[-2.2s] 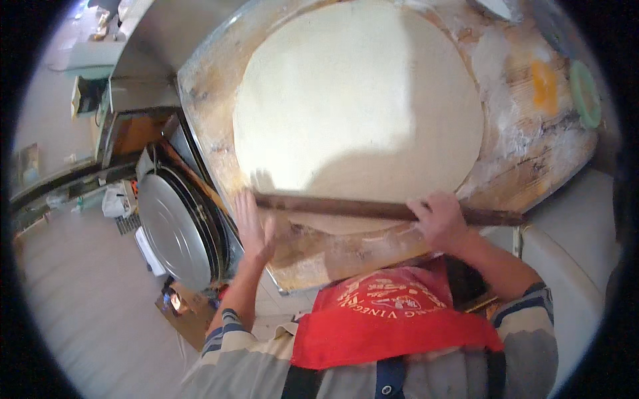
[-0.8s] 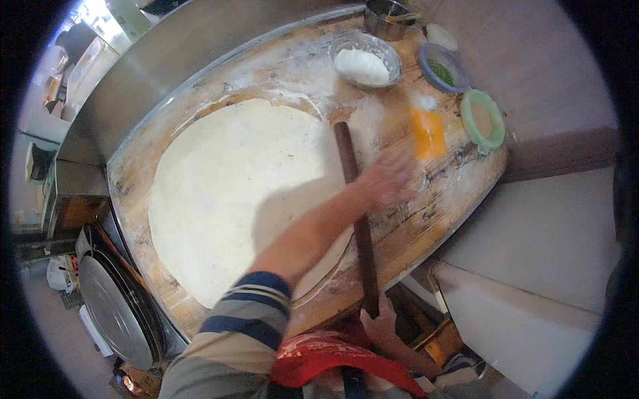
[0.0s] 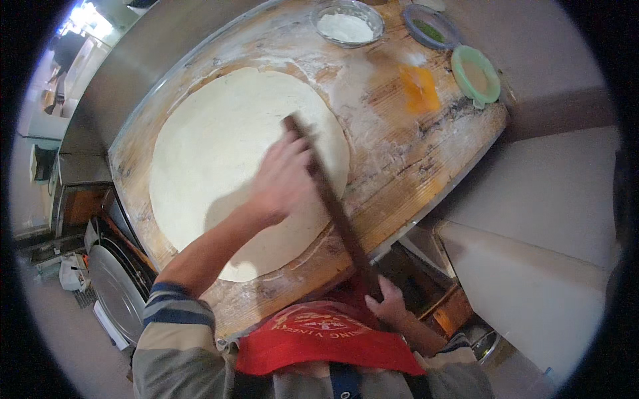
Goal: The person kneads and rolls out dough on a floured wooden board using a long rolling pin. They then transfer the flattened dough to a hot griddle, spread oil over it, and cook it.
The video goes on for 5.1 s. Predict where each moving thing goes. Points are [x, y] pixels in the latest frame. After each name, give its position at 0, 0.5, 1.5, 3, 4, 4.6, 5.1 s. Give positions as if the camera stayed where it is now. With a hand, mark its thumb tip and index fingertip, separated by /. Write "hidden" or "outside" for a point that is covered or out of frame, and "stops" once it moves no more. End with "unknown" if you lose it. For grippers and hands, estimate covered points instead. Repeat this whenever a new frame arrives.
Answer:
long dark wooden rolling pin: [334, 209] [334, 198] [179, 223] [192, 120] [280, 153] [315, 130] [282, 113]
left hand: [311, 189]/[308, 152] [375, 211]/[378, 175] [195, 227]/[176, 204] [213, 94]/[194, 83] [289, 133]/[266, 102] [225, 256]/[215, 244] [293, 89]/[272, 74]
right hand: [364, 299]/[374, 275] [360, 289]/[372, 267] [276, 237]/[249, 217] [272, 146]/[264, 123] [356, 224]/[356, 195] [344, 164]/[336, 132] [353, 174]/[347, 145]

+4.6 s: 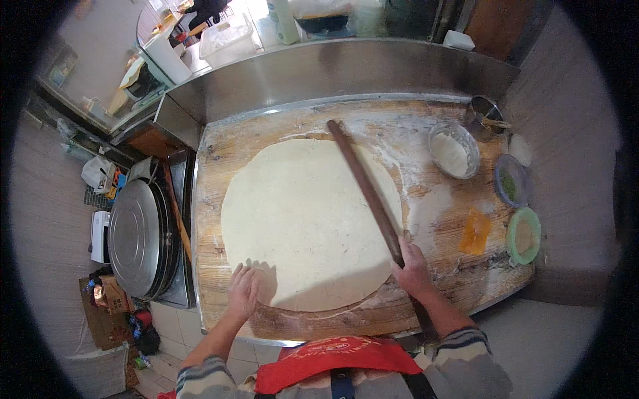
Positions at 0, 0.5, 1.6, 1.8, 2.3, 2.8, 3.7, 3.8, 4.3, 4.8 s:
long dark wooden rolling pin: [389, 231] [372, 205] [432, 204] stops
round metal griddle lid: [135, 237] [135, 237] [135, 237] [135, 237] [131, 240] [95, 182] [90, 173] [86, 178] [86, 201] [86, 162]
left hand: [266, 279]/[264, 265] [390, 189]/[380, 165] [190, 324]/[187, 321] [151, 317]/[156, 317] [107, 293]/[114, 288] [48, 230]/[43, 219] [32, 208]/[33, 191] [38, 184]/[40, 174] [73, 129]/[77, 127] [33, 165]/[36, 173]
right hand: [393, 265]/[401, 239] [395, 274]/[403, 251] [283, 313]/[275, 292] [260, 321]/[258, 304] [237, 322]/[235, 306] [236, 320]/[233, 301] [41, 214]/[34, 199] [44, 219]/[34, 206] [47, 232]/[40, 215] [42, 203]/[31, 189]

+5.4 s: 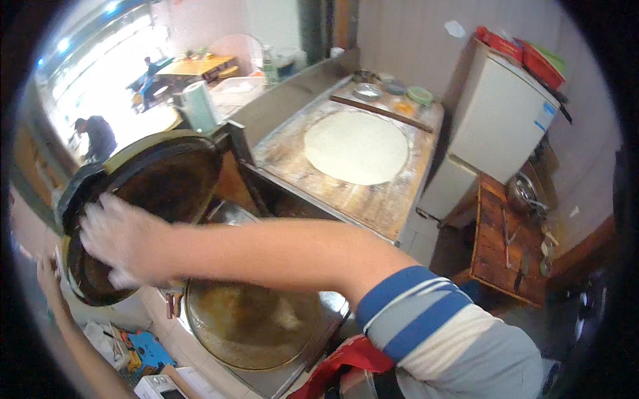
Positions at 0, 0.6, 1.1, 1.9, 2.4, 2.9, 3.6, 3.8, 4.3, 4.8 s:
round metal griddle lid: [145, 204] [167, 228] stops
steel bowl of oil: [522, 194] [522, 194] [521, 193] [455, 233] [343, 303] [272, 337] outside outside outside [263, 363]
metal ladle: [531, 200] [531, 200] [531, 200] [531, 200] [350, 292] [301, 297] [300, 289] [264, 306] [247, 310] [299, 266]
left hand: [50, 237]/[56, 246] [359, 314]/[353, 320] [412, 292]/[408, 299] [449, 265]/[444, 266] [343, 340]/[335, 335] [289, 373]/[283, 370] outside outside outside [281, 396]/[274, 395]
right hand: [132, 286]/[101, 242] [499, 205]/[494, 214] [520, 207]/[518, 210] [473, 238]/[470, 235] [380, 262]/[378, 270] [332, 249]/[327, 264] [306, 259]/[307, 267] [276, 277]/[276, 285] [256, 285]/[257, 291] [331, 277]/[325, 275]

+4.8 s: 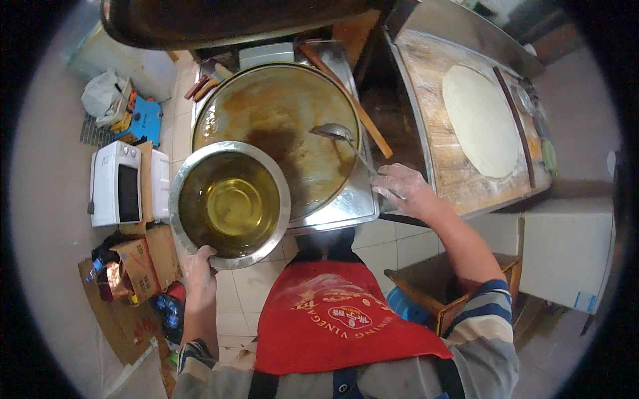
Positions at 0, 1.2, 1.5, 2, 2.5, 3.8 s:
long dark wooden rolling pin: [519, 125] [519, 125] [519, 125] [519, 125] [514, 129] [468, 96]
steel bowl of oil: [230, 204] [468, 312] [473, 327] hidden hidden hidden
metal ladle: [354, 150] [496, 342] [496, 342] hidden hidden hidden
left hand: [212, 250]/[207, 243] [454, 309]/[452, 305] [462, 316]/[457, 313] [505, 209]/[501, 221] [475, 125]/[466, 123] [445, 73]/[439, 70]
right hand: [380, 190]/[376, 183] [417, 360]/[418, 355] [460, 332]/[466, 325] [500, 220]/[504, 211] [513, 151]/[516, 147] [483, 89]/[483, 87]

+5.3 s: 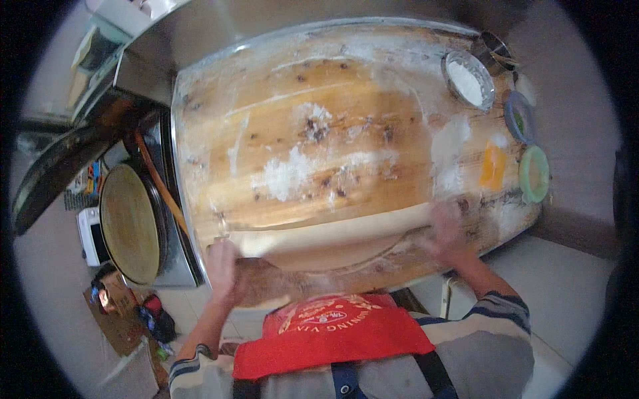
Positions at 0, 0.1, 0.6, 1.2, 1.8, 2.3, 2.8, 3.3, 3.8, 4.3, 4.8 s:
long dark wooden rolling pin: [337, 231] [334, 251] [287, 274] [144, 324] [149, 298] [153, 292] [140, 261] [131, 234] [127, 205] [134, 234] [166, 263]
large round dough sheet: [334, 237] [334, 251] [285, 272] [146, 320] [153, 296] [157, 292] [141, 265] [132, 250] [130, 236] [137, 236] [137, 236]
left hand: [246, 267]/[233, 239] [235, 278]/[226, 252] [198, 302]/[190, 291] [117, 340]/[111, 338] [120, 310]/[115, 305] [122, 293]/[121, 286] [105, 254]/[109, 256] [97, 229]/[101, 232] [93, 211]/[97, 213] [99, 221]/[100, 230] [97, 243]/[107, 243]
right hand: [425, 243]/[425, 213] [445, 239]/[444, 216] [437, 246]/[433, 233] [207, 299]/[195, 291] [204, 286]/[190, 279] [202, 305]/[198, 289] [184, 255]/[193, 264] [168, 225]/[175, 224] [160, 194]/[167, 193] [171, 233]/[182, 237] [184, 303]/[192, 294]

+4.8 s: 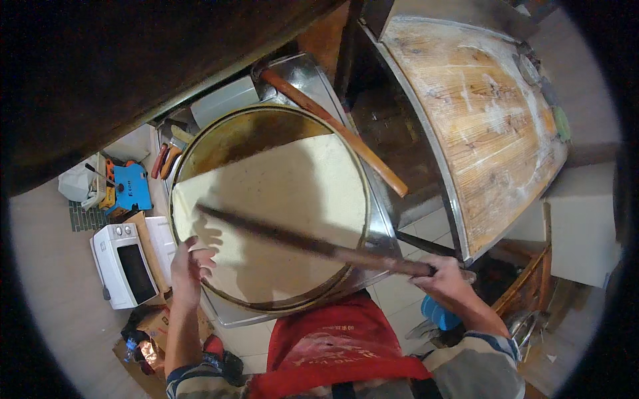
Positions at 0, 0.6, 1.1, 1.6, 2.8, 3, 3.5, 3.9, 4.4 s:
long dark wooden rolling pin: [334, 251] [484, 171] [476, 131] stops
large round dough sheet: [272, 217] [272, 217] [272, 217] [272, 217] [268, 229] [268, 229] [267, 227] [267, 221] [261, 205]
left hand: [185, 244]/[201, 245] [245, 279]/[241, 266] [258, 324]/[257, 317] [307, 376]/[301, 372] [257, 275]/[244, 247] [260, 286]/[248, 258] [235, 227]/[232, 218] [220, 198]/[222, 191] [243, 193]/[238, 174]
right hand: [415, 281]/[421, 263] [450, 183]/[464, 167] [388, 305]/[398, 292] [397, 348]/[398, 341] [279, 275]/[265, 248] unknown

